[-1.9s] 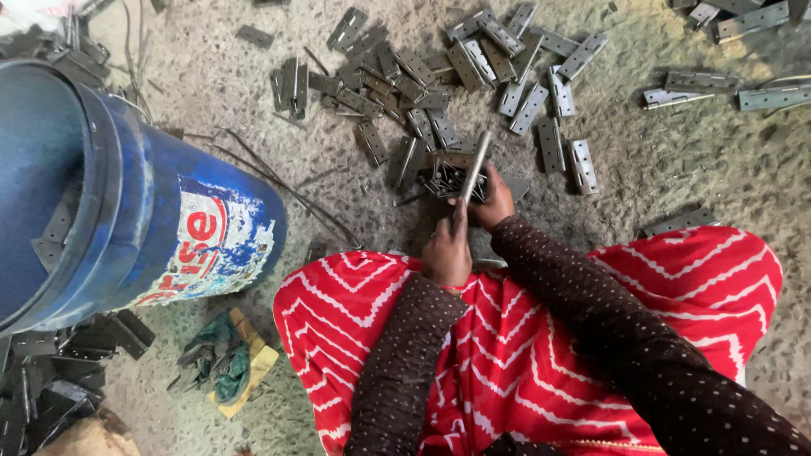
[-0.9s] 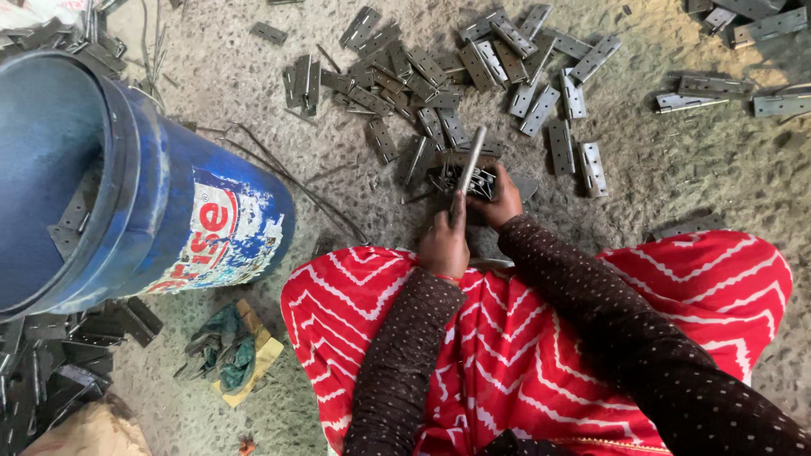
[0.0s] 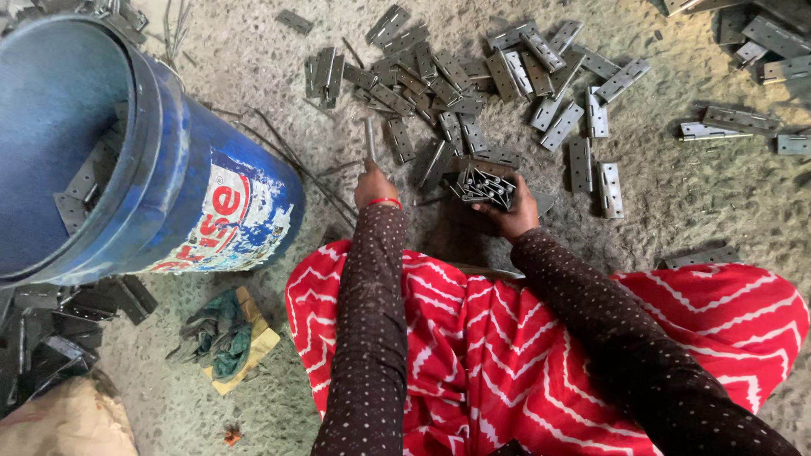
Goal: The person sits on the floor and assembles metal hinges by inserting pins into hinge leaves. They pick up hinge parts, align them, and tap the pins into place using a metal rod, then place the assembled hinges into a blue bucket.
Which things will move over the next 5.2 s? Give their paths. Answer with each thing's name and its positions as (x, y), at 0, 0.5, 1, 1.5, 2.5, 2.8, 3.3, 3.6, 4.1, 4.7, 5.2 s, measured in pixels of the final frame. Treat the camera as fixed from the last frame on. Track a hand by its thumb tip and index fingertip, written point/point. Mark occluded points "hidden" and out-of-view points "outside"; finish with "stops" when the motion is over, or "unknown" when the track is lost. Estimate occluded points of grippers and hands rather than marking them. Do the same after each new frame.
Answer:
metal rod: (370, 149) (368, 181) stops
bunch of metal hinges: (484, 189) (497, 195) (495, 190) (505, 184) (98, 158) (98, 158) hidden hidden hidden hidden hidden
stack of metal hinges: hidden hidden hidden hidden hidden hidden hidden hidden hidden (584, 156) (533, 193)
left hand: (379, 175)/(368, 160) (443, 169)/(423, 145) (458, 187)/(463, 153) (486, 186)/(466, 155) (335, 182)/(308, 163) (466, 195)/(466, 177) (502, 134)/(494, 118) (530, 39)/(494, 47) (522, 59)/(506, 57) (467, 196)/(473, 172) (509, 202)/(510, 186)
right hand: (476, 207)/(503, 177) (480, 207)/(506, 180) (481, 206)/(508, 176) (498, 186)/(506, 185) (417, 115)/(415, 127) (665, 153)/(657, 152) (621, 149)/(620, 145) (614, 139)/(612, 134) (614, 133)/(614, 129) (576, 166)/(573, 161) (536, 175)/(527, 175)

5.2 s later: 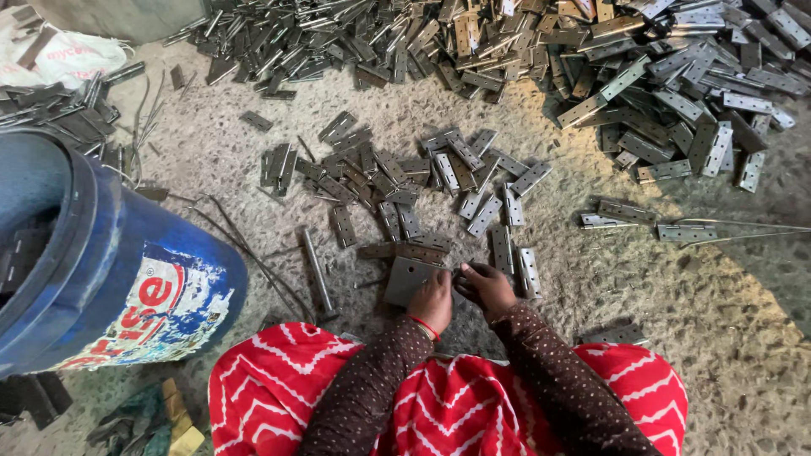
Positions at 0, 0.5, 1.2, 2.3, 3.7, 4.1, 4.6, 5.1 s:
stack of metal hinges: (466, 281) (461, 280) (470, 258) (488, 261) (469, 267) (469, 270) (460, 269) (472, 257)
left hand: (447, 290)/(446, 276) (450, 275)/(447, 268) (398, 144)/(378, 147) (403, 171)/(385, 180) (445, 285)/(446, 267) (460, 295)/(453, 266) (430, 278)/(432, 263) (413, 221)/(417, 195)
right hand: (467, 266)/(461, 265) (479, 261)/(473, 256) (490, 244)/(485, 248) (500, 249)/(493, 250) (464, 257)/(473, 258) (478, 255)/(475, 258) (464, 265)/(466, 275) (487, 244)/(475, 247)

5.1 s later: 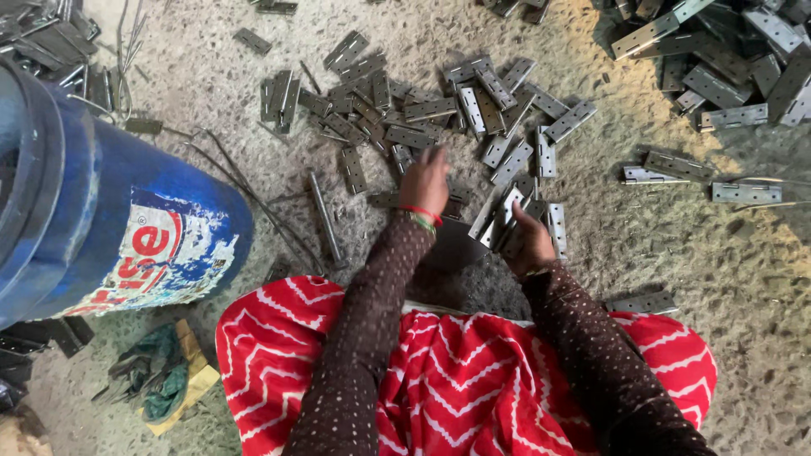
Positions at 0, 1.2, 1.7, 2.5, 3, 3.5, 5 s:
left hand: (440, 171)/(447, 141) (489, 225)/(485, 207) (462, 215)/(463, 200) (506, 108)/(498, 90) (510, 71)/(493, 72) (508, 122)/(515, 97) (429, 221)/(431, 197)
right hand: (521, 202)/(507, 204) (508, 208)/(501, 208) (496, 211)/(496, 210) (519, 202)/(505, 207) (528, 195)/(506, 199) (525, 195)/(511, 197) (518, 205)/(506, 209)

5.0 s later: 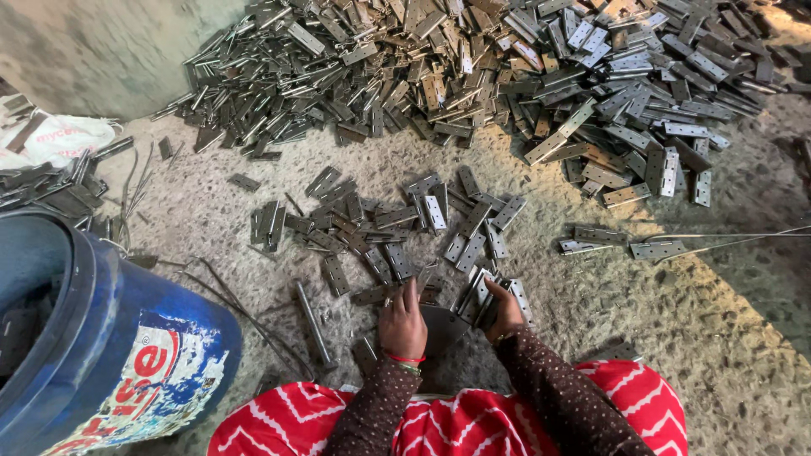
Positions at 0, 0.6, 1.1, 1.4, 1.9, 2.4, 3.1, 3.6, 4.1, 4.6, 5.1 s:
stack of metal hinges: (479, 296) (466, 298) (473, 302) (475, 297) (473, 295) (469, 294) (474, 292) (470, 284) (496, 283) stops
left hand: (412, 305)/(410, 283) (437, 308)/(433, 292) (461, 316)/(454, 293) (456, 310)/(450, 292) (453, 305)/(449, 291) (435, 298)/(435, 288) (438, 291)/(433, 294) (461, 312)/(451, 308) (358, 270)/(359, 257) (382, 270)/(387, 262) (352, 267)/(350, 254)
right hand: (487, 278)/(478, 284) (472, 286)/(461, 295) (469, 291)/(465, 295) (466, 295)/(467, 292) (466, 295)/(471, 292) (469, 300)/(471, 290) (464, 300)/(467, 287) (493, 276)/(461, 281) (501, 273)/(496, 272) stops

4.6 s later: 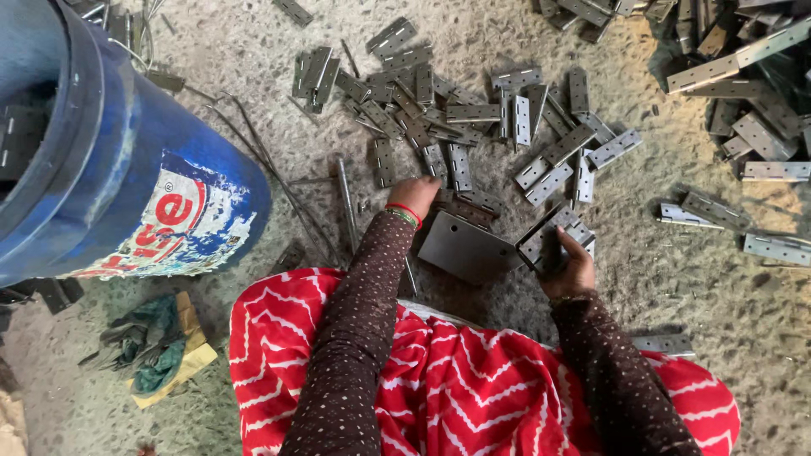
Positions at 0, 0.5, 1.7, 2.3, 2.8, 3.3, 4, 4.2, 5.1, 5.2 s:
stack of metal hinges: (553, 239) (552, 240) (530, 247) (512, 248) (521, 241) (516, 234) (524, 242) (523, 243) (553, 224) (553, 226)
dark steel hinge: (460, 167) (460, 167) (460, 167) (460, 167) (438, 165) (452, 165) hidden hidden hidden hidden
left hand: (431, 186)/(439, 178) (399, 173)/(400, 155) (442, 250)/(444, 241) (466, 236)/(463, 215) (450, 170)/(438, 168) (447, 155)/(446, 153) (500, 233)/(508, 221) (504, 233)/(502, 215) (519, 125)/(512, 123) (514, 130)/(509, 126)
right hand: (561, 232)/(556, 229) (562, 234)/(557, 232) (543, 236)/(538, 237) (542, 231)/(515, 223) (534, 235)/(527, 234) (527, 226)/(521, 227) (539, 227)/(517, 224) (530, 229)/(516, 228) (595, 220)/(568, 206) (592, 222)/(565, 208)

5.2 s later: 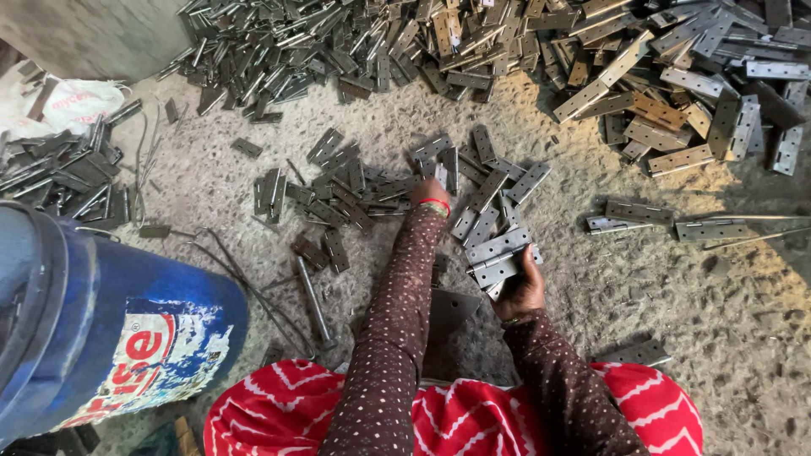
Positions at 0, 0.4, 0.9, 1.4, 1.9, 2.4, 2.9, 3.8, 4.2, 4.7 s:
stack of metal hinges: (501, 258) (502, 262) (494, 271) (489, 270) (489, 273) (483, 268) (503, 271) (553, 245) (554, 257) (534, 261)
shiny silver hinge: (437, 176) (402, 238) (395, 288) (393, 288) (394, 286) (406, 288) (493, 286) hidden hidden hidden
brownish steel hinge: (488, 190) (488, 190) (488, 190) (488, 190) (488, 190) (488, 190) (488, 190) (431, 254) (404, 285) (399, 291)
left hand: (446, 184)/(443, 181) (406, 254)/(393, 236) (407, 305)/(407, 289) (404, 305)/(405, 293) (401, 306)/(399, 274) (402, 287)/(392, 274) (492, 288)/(485, 267) (481, 183)/(484, 177) (419, 302)/(433, 272) (417, 303)/(421, 277)
right hand: (531, 246)/(508, 239) (532, 247)/(510, 235) (522, 252)/(500, 243) (516, 251)/(494, 244) (514, 251)/(492, 244) (508, 247)/(490, 241) (518, 254)/(504, 248) (569, 235)/(559, 230) (571, 244)/(561, 238) (551, 247)/(538, 237)

